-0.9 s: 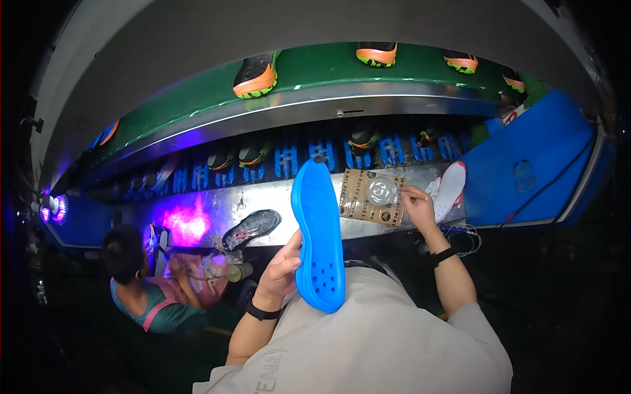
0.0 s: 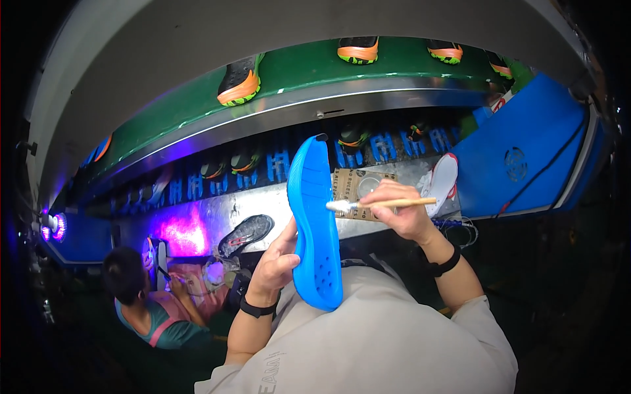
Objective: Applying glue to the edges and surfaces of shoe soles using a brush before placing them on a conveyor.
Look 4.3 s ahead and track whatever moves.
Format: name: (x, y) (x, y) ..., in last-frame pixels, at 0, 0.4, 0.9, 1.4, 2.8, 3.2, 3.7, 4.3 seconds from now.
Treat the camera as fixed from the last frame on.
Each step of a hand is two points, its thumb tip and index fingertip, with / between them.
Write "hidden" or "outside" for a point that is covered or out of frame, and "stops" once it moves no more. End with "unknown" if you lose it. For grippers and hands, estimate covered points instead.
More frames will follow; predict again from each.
blue shoe sole: (314, 223) (312, 219) (292, 203) (293, 211) (100, 170) hidden hidden hidden
wooden-handled glue brush: (383, 204) (379, 192) (373, 226) (363, 195) (375, 214) (372, 215) (378, 215) (366, 211)
left hand: (298, 259)/(308, 213) (296, 259)/(305, 208) (286, 250)/(287, 193) (288, 263)/(287, 202) (121, 158)/(144, 129) (136, 143)/(138, 144) (153, 95)/(156, 99) (139, 104)/(141, 110)
right hand: (373, 209)/(366, 202) (373, 195)/(366, 186) (365, 234)/(354, 228) (355, 201)/(345, 190) (369, 216)/(363, 211) (364, 218)/(360, 214) (355, 215)/(353, 210) (353, 213)/(352, 210)

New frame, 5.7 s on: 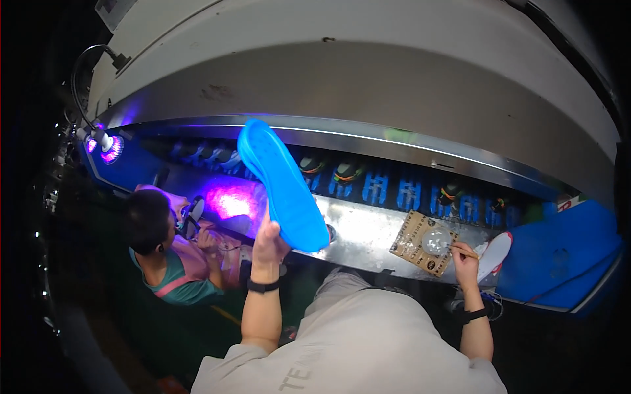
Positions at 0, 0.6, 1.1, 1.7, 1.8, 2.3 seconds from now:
blue shoe sole: (284, 185) (366, 245) (364, 236) (353, 224) (353, 225) (356, 230)
wooden-handled glue brush: (459, 248) (441, 246) (427, 271) (424, 289) (426, 281) (422, 283)
left hand: (275, 226)/(289, 188) (341, 285)/(359, 241) (342, 280)/(363, 232) (336, 285)/(347, 224) (335, 286)/(347, 225) (334, 277)/(354, 228)
right hand: (454, 249)/(453, 246) (430, 250)/(426, 240) (416, 271)/(413, 264) (412, 291)/(407, 285) (413, 285)/(409, 278) (410, 287)/(405, 281)

